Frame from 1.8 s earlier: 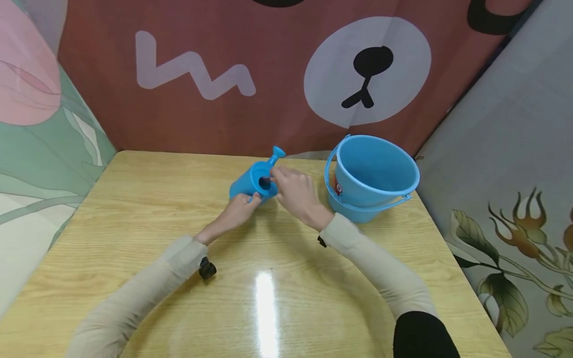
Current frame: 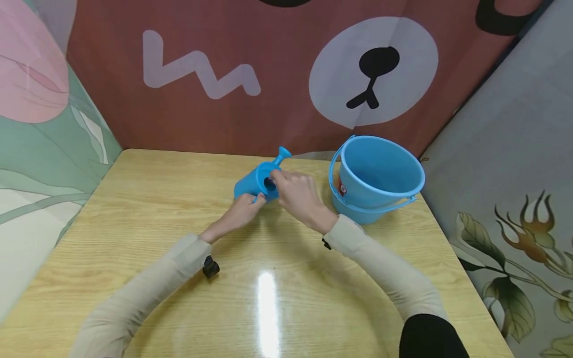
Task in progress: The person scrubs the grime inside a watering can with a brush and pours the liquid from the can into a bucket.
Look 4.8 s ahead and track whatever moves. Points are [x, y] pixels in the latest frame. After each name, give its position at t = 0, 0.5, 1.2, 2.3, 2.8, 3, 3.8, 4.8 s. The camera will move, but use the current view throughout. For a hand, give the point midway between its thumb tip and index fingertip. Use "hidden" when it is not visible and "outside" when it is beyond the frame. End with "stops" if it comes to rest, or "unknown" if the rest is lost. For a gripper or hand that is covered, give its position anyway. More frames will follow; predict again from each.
right hand: [277, 180] [278, 181] [277, 178] [282, 182] [278, 181] [278, 182] [279, 189] [288, 166]

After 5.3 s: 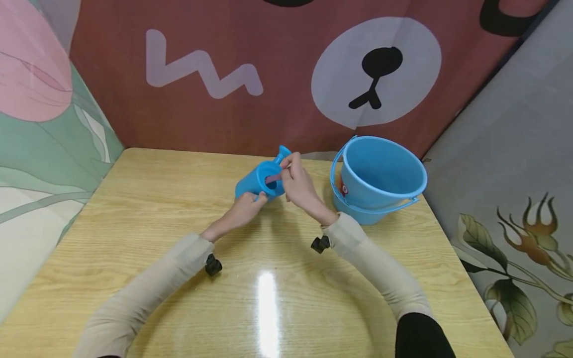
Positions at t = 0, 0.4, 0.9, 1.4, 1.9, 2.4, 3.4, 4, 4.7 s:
right hand: [285, 167] [284, 168] [280, 168] [280, 166] [279, 168] [279, 181] [283, 175] [287, 174] [282, 180]

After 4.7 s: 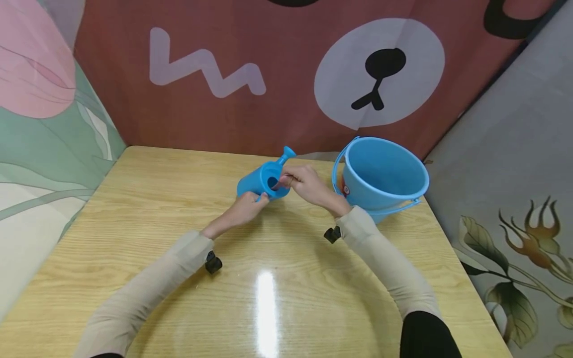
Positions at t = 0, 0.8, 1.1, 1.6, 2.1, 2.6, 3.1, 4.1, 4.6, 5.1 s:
right hand: [284, 180] [283, 183] [286, 179] [290, 175] [296, 172] [295, 172] [293, 171] [292, 176] [297, 185] [292, 191]

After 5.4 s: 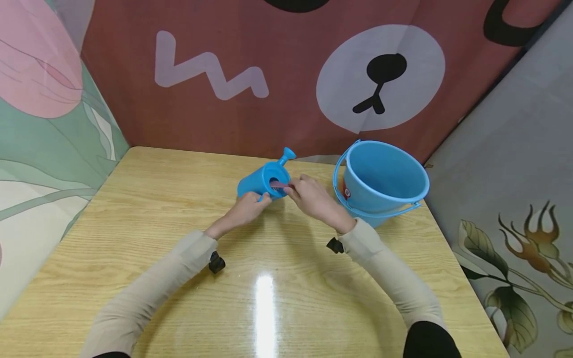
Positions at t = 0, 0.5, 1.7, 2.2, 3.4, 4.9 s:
pink scrub brush: [283, 186] [284, 184] [288, 185] [291, 185] [300, 179] [301, 184]
left hand: [265, 205] [264, 204] [263, 204] [264, 204] [263, 203] [257, 196]
right hand: [290, 193] [290, 188] [295, 185] [299, 185] [312, 181] [314, 194]

